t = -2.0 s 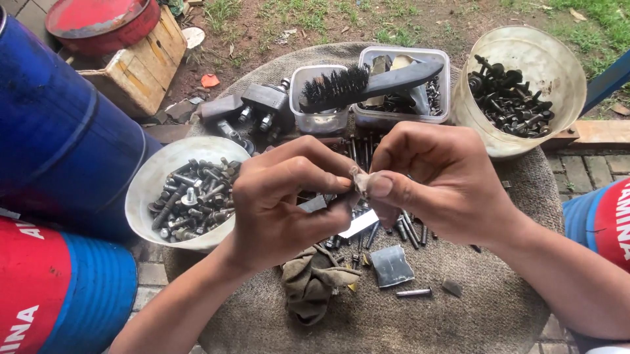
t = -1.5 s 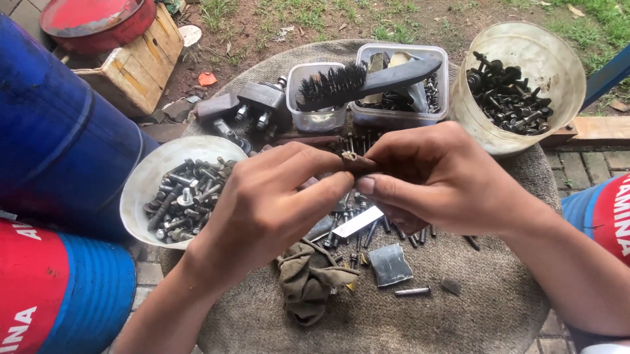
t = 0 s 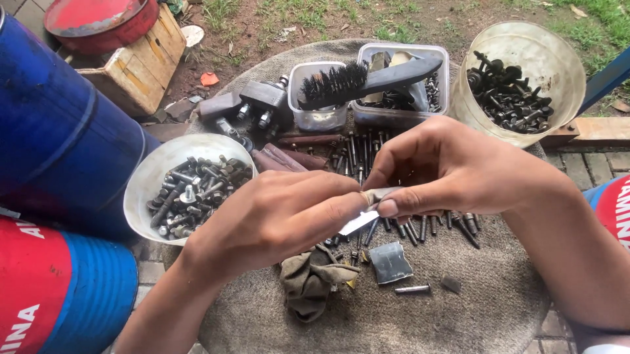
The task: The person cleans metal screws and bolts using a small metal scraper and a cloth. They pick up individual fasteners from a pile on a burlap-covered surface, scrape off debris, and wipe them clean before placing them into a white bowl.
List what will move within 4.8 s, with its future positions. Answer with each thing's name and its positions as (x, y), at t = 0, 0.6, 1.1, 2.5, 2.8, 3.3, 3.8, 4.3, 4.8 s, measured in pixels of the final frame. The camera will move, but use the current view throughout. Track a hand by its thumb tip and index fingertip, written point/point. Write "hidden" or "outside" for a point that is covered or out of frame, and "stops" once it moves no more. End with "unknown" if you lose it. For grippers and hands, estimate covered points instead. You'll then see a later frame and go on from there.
rolled reddish-brown sandpaper: (376, 197) (362, 212) (366, 191) (353, 168) (350, 169) (346, 171) (364, 83) (332, 119) (333, 154)
rusty threaded bolt: hidden hidden hidden hidden hidden hidden (365, 59) (348, 106) (355, 147)
left hand: (350, 205)/(360, 195) (361, 233)/(353, 217) (353, 187)/(348, 185) (349, 165)/(337, 182) (362, 178)/(358, 158) (353, 185)/(353, 172) (364, 106)/(385, 91) (334, 139)/(335, 154) (337, 172)/(329, 178)
right hand: (382, 214)/(370, 206) (368, 229)/(367, 233) (372, 200)/(385, 215) (360, 175)/(373, 176) (358, 175)/(365, 190) (362, 182)/(359, 179) (376, 98)/(365, 58) (344, 134)/(350, 65) (359, 153)/(370, 142)

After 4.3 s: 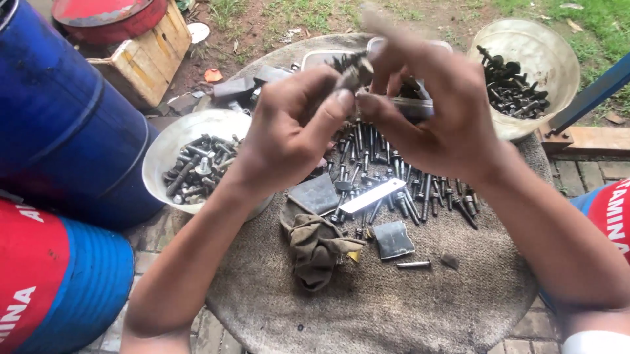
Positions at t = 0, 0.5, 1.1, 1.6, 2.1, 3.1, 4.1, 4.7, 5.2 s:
rolled reddish-brown sandpaper: (346, 82) (344, 120) (344, 124) (345, 126) (343, 128) (345, 120) (347, 123) (349, 139) (373, 124)
rusty threaded bolt: (362, 69) (365, 115) (365, 118) (366, 121) (366, 120) (366, 116) (369, 119) (368, 133) hidden
left hand: (348, 99)/(348, 116) (347, 137)/(339, 142) (353, 139)/(343, 145) (354, 143)/(351, 145) (355, 144)/(355, 142) (350, 131)/(344, 142) (361, 139)/(357, 145) (357, 155)/(345, 165) (371, 137)/(380, 104)
right hand: (357, 97)/(368, 26) (368, 121)/(378, 113) (366, 135)/(367, 116) (376, 130)/(373, 132) (375, 125)/(393, 148) (372, 126)/(368, 132) (371, 142)/(381, 143) (376, 141)/(377, 132) (380, 106)/(412, 145)

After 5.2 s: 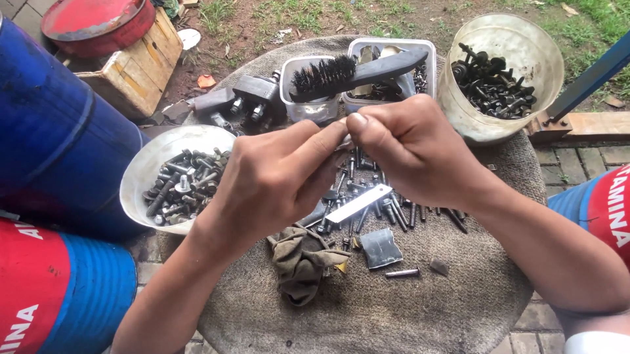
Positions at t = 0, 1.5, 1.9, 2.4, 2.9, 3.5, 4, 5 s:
rolled reddish-brown sandpaper: (344, 141) (324, 147) (329, 161) (327, 143) (327, 146) (330, 149) (332, 150) (328, 143)
left hand: (343, 154)/(349, 119) (332, 158)/(334, 149) (339, 175)/(341, 168) (332, 155)/(334, 150) (331, 158)/(331, 153) (332, 164)/(335, 163) (333, 161)/(335, 158) (335, 158)/(339, 143)
right hand: (350, 122)/(386, 159) (352, 153)/(341, 131) (365, 151)/(359, 159) (355, 148)/(351, 137) (351, 159)/(349, 134) (350, 158)/(365, 147) (351, 154)/(371, 149) (355, 157)/(353, 135)

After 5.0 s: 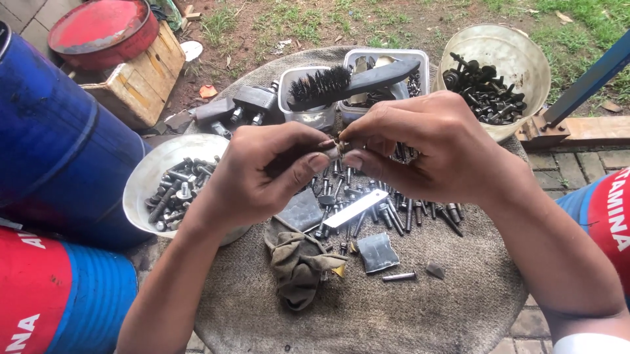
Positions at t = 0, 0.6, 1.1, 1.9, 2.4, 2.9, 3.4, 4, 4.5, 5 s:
rolled reddish-brown sandpaper: (321, 150) (325, 155) (328, 161) (320, 150) (321, 167) (321, 168) (324, 161) (329, 170) (307, 161) (315, 155)
rusty threaded bolt: (341, 146) hidden hidden (338, 147) (340, 156) (342, 165) hidden hidden hidden hidden
left hand: (328, 164)/(332, 150) (332, 172)/(335, 157) (328, 173)/(333, 159) (316, 161)/(327, 154) (330, 187)/(340, 169) (324, 188)/(335, 172) (326, 180)/(333, 160) (333, 182)/(340, 165) (334, 180)/(331, 141) (326, 168)/(323, 165)
right hand: (347, 163)/(344, 142) (346, 158)/(356, 153) (343, 171)/(353, 162) (339, 160)/(337, 135) (347, 165)/(350, 156) (340, 178)/(340, 175) (346, 162)/(338, 144) (350, 172)/(357, 164) (338, 149)/(353, 166) (338, 160)/(337, 143)

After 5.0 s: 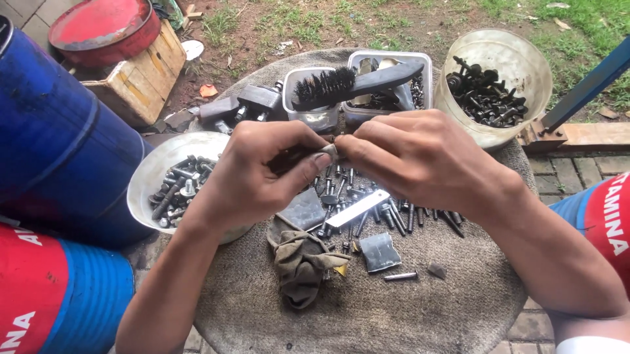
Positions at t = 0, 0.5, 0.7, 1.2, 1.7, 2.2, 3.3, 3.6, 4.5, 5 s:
rolled reddish-brown sandpaper: (321, 154) (329, 154) (325, 160) (326, 174) (322, 162) (317, 158) (310, 141) (261, 131) (233, 115) (274, 129)
rusty threaded bolt: hidden hidden hidden hidden hidden hidden (338, 140) (341, 145) (331, 161) hidden
left hand: (332, 167)/(329, 164) (330, 160)/(326, 152) (334, 167)/(333, 168) (331, 167)/(321, 187) (327, 166)/(323, 170) (327, 162)/(320, 173) (308, 140)/(318, 150) (309, 149)/(298, 129) (270, 102)/(264, 116) (311, 119)/(292, 144)
right hand: (344, 159)/(343, 143) (343, 154)/(363, 175) (345, 170)/(345, 161) (344, 185)/(346, 171) (349, 160)/(348, 190) (341, 173)/(343, 151) (344, 154)/(356, 144) (353, 157)/(368, 137) (344, 165)/(338, 166) (335, 195)/(342, 200)

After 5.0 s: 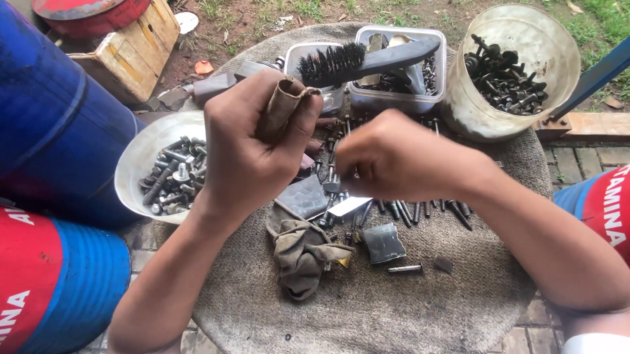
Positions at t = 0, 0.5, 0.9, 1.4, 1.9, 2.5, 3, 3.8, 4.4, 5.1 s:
rolled reddish-brown sandpaper: (282, 110) (307, 116) (311, 135) (321, 208) (318, 215) stops
rusty threaded bolt: hidden hidden hidden hidden hidden (359, 167) (359, 182) (355, 181) (345, 176) (347, 177)
flat steel cutter blade: (351, 205) (351, 205) (354, 187) (358, 187) (364, 187) (364, 187) (364, 187) (375, 170) (384, 158) (377, 157)
left hand: (320, 99)/(297, 127) (338, 118)/(300, 137) (322, 146)/(312, 150) (329, 211)/(301, 186) (338, 193)/(348, 136) (370, 193)/(369, 138) (372, 222)/(367, 151) (369, 209)/(353, 149) (366, 219)/(337, 138) (368, 217)/(343, 128)
right hand: (340, 184)/(347, 190) (343, 186)/(345, 189) (346, 167)/(340, 164) (344, 185)/(347, 180) (345, 162)/(337, 149) (375, 179)/(351, 180) (376, 165)/(371, 171) (345, 191)/(356, 186) (402, 152)/(392, 149) (385, 174)/(389, 149)

